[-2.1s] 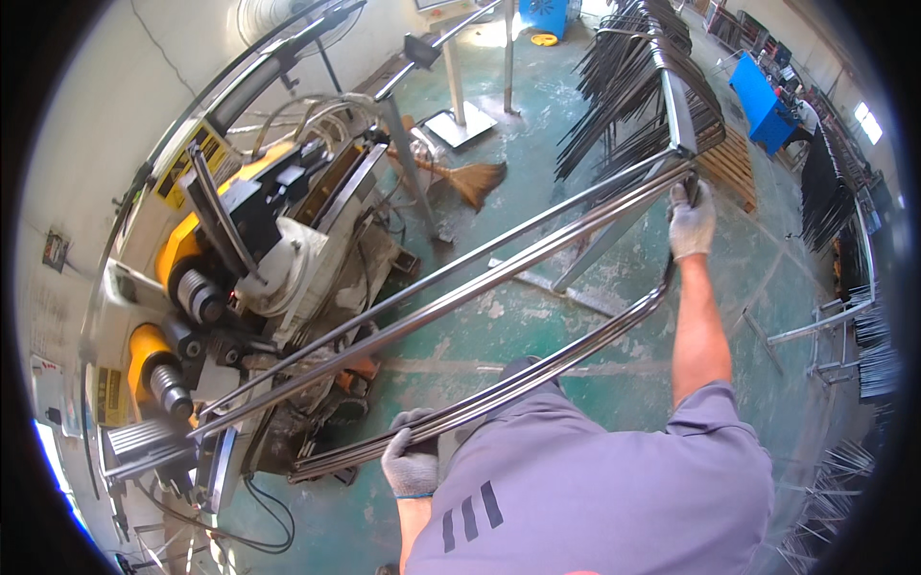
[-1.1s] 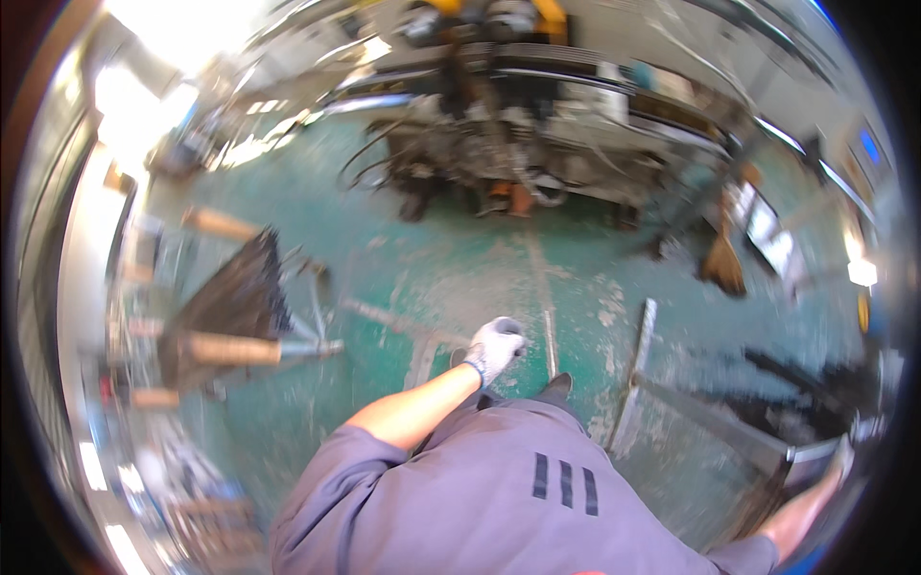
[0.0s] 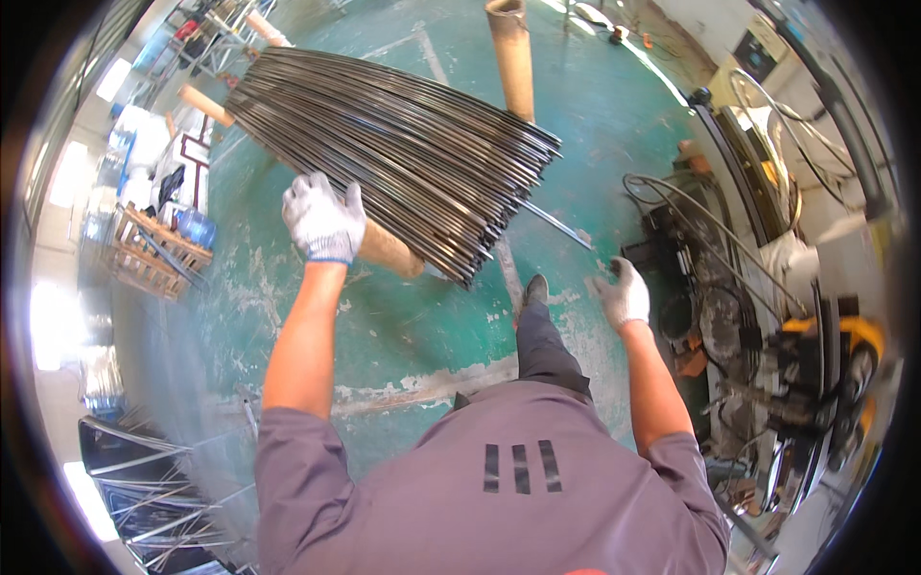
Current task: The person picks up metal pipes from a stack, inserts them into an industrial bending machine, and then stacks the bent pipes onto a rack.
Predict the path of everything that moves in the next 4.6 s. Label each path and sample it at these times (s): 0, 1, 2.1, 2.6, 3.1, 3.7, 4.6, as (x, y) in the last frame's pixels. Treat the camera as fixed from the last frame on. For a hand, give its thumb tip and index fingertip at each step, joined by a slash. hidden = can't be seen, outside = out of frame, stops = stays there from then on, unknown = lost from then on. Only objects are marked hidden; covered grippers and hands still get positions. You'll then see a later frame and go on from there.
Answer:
bundle of metal pipes: hidden (386, 135) (498, 223) (673, 275) (794, 334) (825, 374) (821, 368)
left hand: (347, 188)/(323, 185) (329, 194)/(323, 193) (497, 200)/(502, 201) (656, 140)/(659, 145) (778, 132)/(779, 129) (796, 186)/(798, 195) (810, 219)/(814, 231)
right hand: (602, 278)/(615, 261) (472, 177)/(486, 169) (674, 433)/(677, 430) (717, 482)/(720, 486) (773, 461)/(771, 456) (813, 405)/(814, 401) (806, 419)/(799, 408)

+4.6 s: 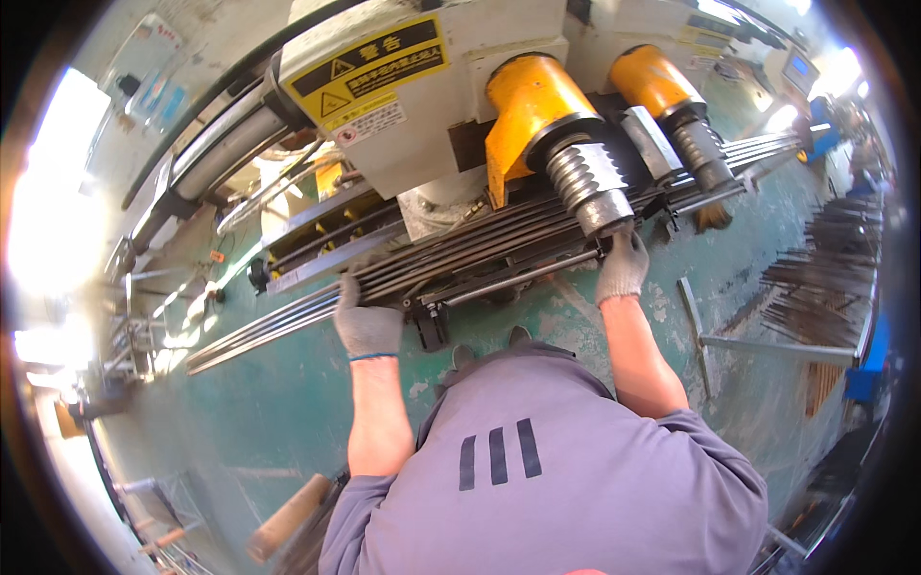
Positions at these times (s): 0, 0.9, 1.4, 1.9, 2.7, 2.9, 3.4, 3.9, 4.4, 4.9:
bundle of metal pipes: (561, 218) (547, 216) (522, 224) (499, 242) (646, 222) (650, 243) (635, 214) (626, 187) (635, 192) (652, 184)
left hand: (348, 273)/(363, 258) (264, 331)/(277, 306) (194, 359)/(200, 350) (199, 355)/(206, 338) (286, 345)/(291, 335) (401, 335)/(394, 326) (409, 296)/(409, 284) (360, 292)/(374, 277) (306, 307)/(314, 261) (227, 70)/(223, 58)
right hand: (629, 217)/(611, 219) (626, 293)/(622, 299) (617, 353)/(607, 354) (603, 343)/(593, 343) (587, 293)/(585, 296) (611, 271)/(609, 275) (603, 325)/(604, 327) (632, 300)/(632, 294) (666, 195)/(657, 184) (663, 169)/(654, 158)

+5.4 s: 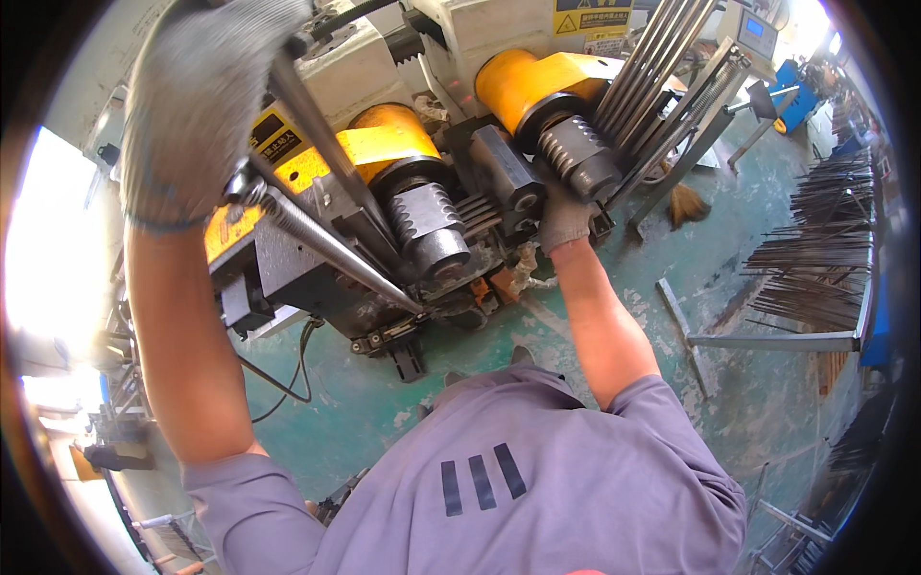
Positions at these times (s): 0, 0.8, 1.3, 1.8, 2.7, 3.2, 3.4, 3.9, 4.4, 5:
bundle of metal pipes: (486, 214) (483, 219) (482, 218) (481, 224) (494, 221) (499, 229) (520, 243) (772, 380) (847, 355) hidden
left hand: (325, 3)/(320, 13) outside outside (229, 8)/(242, 24) (292, 47)/(247, 34) (234, 69)/(231, 46) (173, 103)/(185, 92) (565, 420)/(552, 384) (741, 387)/(740, 374) (687, 415)/(679, 411)
right hand: (540, 162)/(552, 150) (533, 165)/(543, 151) (533, 165)/(539, 153) (531, 174)/(528, 164) (521, 188)/(524, 179) (518, 185)/(518, 175) (530, 195)/(531, 182) (773, 336)/(776, 333) (862, 317)/(865, 315) (821, 245)/(822, 239)

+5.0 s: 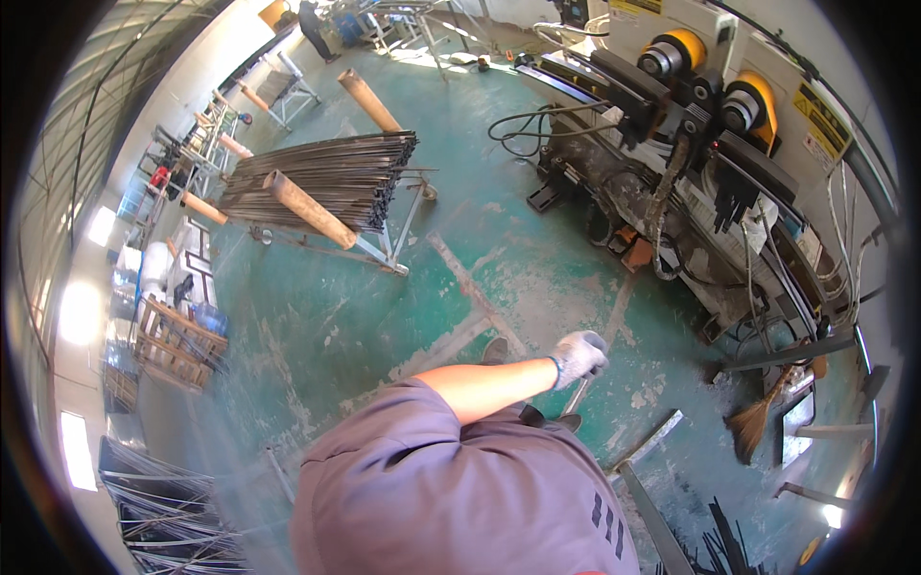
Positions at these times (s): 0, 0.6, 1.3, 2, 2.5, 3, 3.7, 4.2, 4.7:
bundle of metal pipes: hidden hidden hidden hidden (319, 159) (345, 168) (446, 132) (548, 86) (611, 79)
left hand: (606, 361)/(606, 353) (369, 191)/(370, 186) (287, 171)/(281, 172) (279, 176)/(277, 172) (295, 165)/(292, 162) (347, 165)/(355, 166) (395, 85)/(397, 83) (458, 28)/(467, 26) (506, 32)/(512, 30)
right hand: (773, 537)/(776, 542) (666, 332)/(675, 328) (418, 154)/(427, 141) (394, 154)/(398, 153) (368, 161)/(375, 165) (465, 195)/(478, 189) (650, 251)/(656, 251) (677, 187)/(676, 187) (683, 132)/(693, 132)

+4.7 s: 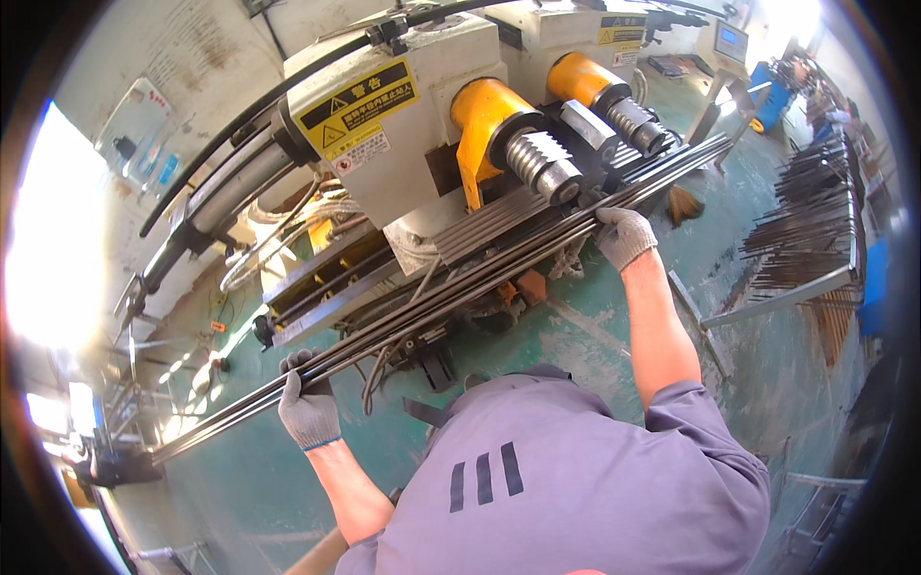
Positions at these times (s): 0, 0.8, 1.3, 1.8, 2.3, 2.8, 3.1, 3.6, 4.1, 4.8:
bundle of metal pipes: (507, 260) (569, 199) (566, 192) (582, 188) (585, 192) (535, 196) (523, 199) (485, 221) (522, 205) (615, 220)
left hand: (291, 374)/(288, 360) (342, 300)/(354, 294) (329, 307)/(343, 294) (319, 312)/(330, 299) (332, 307)/(340, 293) (356, 292)/(366, 278) (253, 369)/(262, 353) (222, 401)/(232, 389) (219, 398)/(226, 387) (344, 398)/(339, 377)
right hand: (603, 207)/(600, 193) (562, 198)/(559, 193) (556, 206)/(551, 201) (577, 194)/(570, 206) (615, 228)/(607, 235) (583, 261)/(581, 266) (595, 303)/(594, 313) (613, 357)/(606, 370) (582, 353)/(582, 359) (589, 298)/(590, 303)

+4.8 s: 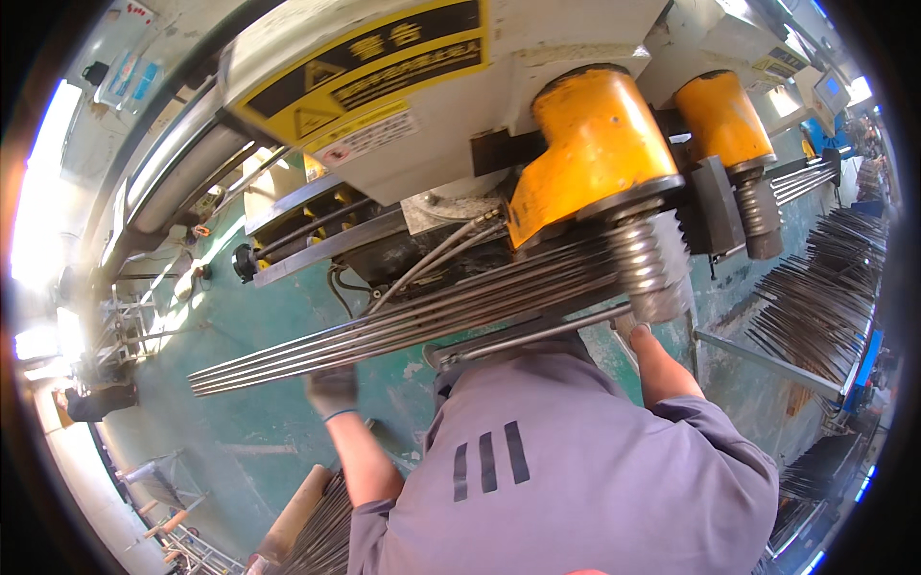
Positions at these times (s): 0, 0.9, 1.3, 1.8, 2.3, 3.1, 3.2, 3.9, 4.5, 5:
bundle of metal pipes: (669, 244) (662, 219) (672, 230) (695, 258) (724, 286) (711, 278) (711, 279) (709, 275) (710, 273) (689, 263)
left hand: (330, 366)/(327, 344) (401, 324)/(409, 299) (303, 345)/(314, 311) (166, 408)/(170, 333) unknown
right hand: (609, 303)/(607, 307) (628, 353)/(627, 353) (689, 268)/(686, 253) (695, 237)/(693, 227) (716, 220)/(704, 206) (703, 188)/(702, 175) (704, 188)/(703, 175) (703, 189)/(700, 175) (690, 186)/(692, 173) (650, 192)/(653, 179)

